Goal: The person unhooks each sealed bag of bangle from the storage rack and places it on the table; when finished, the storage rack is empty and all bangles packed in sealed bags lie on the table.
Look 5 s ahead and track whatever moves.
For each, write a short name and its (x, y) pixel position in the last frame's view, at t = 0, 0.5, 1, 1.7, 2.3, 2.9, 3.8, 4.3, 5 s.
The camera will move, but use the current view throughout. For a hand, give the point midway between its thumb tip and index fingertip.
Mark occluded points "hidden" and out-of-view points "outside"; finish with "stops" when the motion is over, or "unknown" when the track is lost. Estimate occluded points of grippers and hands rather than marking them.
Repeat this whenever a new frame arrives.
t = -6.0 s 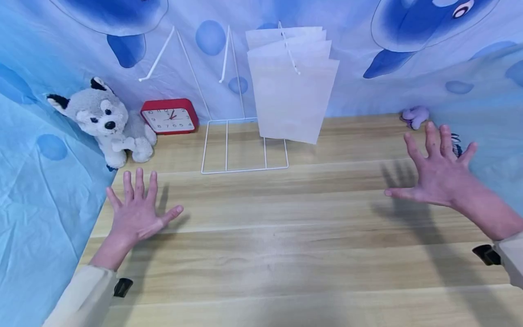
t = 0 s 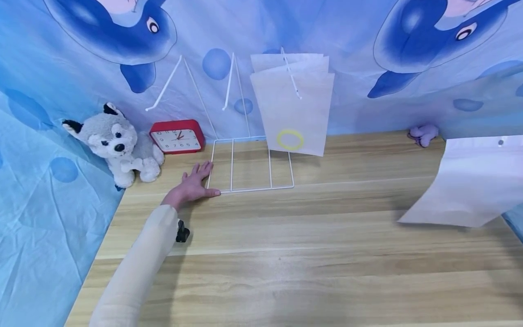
white sealed bag with white bangle: hidden hidden hidden (424, 185) (422, 185) (419, 185) (418, 185) (406, 202) (406, 202)

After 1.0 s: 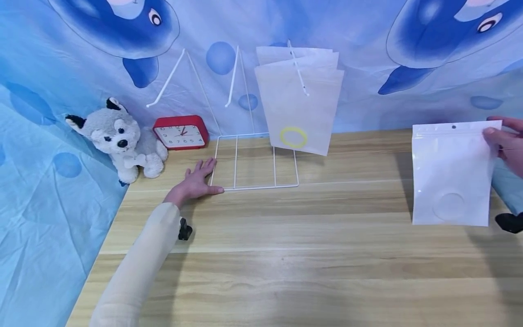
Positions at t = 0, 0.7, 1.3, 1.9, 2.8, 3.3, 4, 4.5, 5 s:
white sealed bag with white bangle: hidden (440, 189) (438, 189) (434, 189) (433, 190) (425, 213) stops

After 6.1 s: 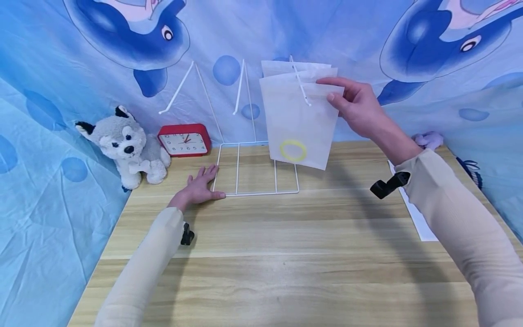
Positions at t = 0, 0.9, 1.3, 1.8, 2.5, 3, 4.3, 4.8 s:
white sealed bag with yellow bangle: (301, 123) (306, 138) (308, 142) (325, 152) (376, 158) (388, 165) (367, 166) (364, 169)
right hand: (318, 86) (326, 97) (330, 100) (352, 110) (408, 123) (416, 127) (380, 123) (372, 130)

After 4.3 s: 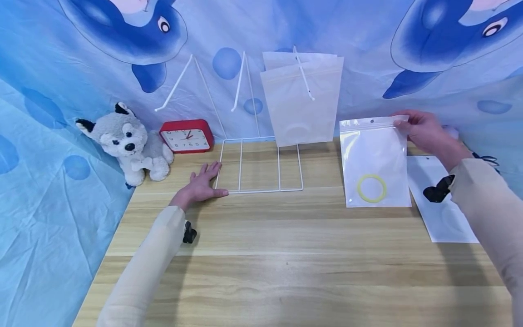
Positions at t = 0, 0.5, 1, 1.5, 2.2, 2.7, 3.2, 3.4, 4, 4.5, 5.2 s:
white sealed bag with yellow bangle: (375, 163) (372, 166) (372, 167) (372, 169) (369, 170) stops
right hand: (391, 117) (382, 125) (382, 126) (385, 129) (385, 128) (377, 116) (355, 86) (349, 74) (339, 64) (325, 66) (315, 66)

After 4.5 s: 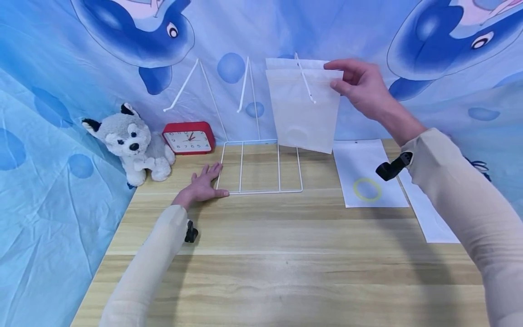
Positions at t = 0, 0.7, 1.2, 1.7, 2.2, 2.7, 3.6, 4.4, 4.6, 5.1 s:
white sealed bag with pale gray bangle: (304, 110) (304, 111) (306, 118) (308, 127) (313, 136) (315, 141) (330, 190) (317, 206) (317, 214) (318, 225)
right hand: (325, 72) (316, 72) (321, 78) (326, 86) (331, 92) (338, 97) (357, 157) (333, 159) (328, 166) (325, 179)

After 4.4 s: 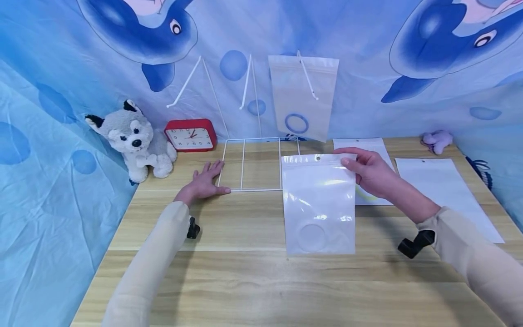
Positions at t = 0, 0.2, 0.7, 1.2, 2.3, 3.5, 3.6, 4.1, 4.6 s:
white sealed bag with pale gray bangle: (319, 203) (319, 211) (320, 223) (321, 229) (320, 237) stops
right hand: (334, 157) (330, 163) (327, 177) (325, 184) (322, 192) (320, 195) (321, 194) (329, 160) (345, 84)

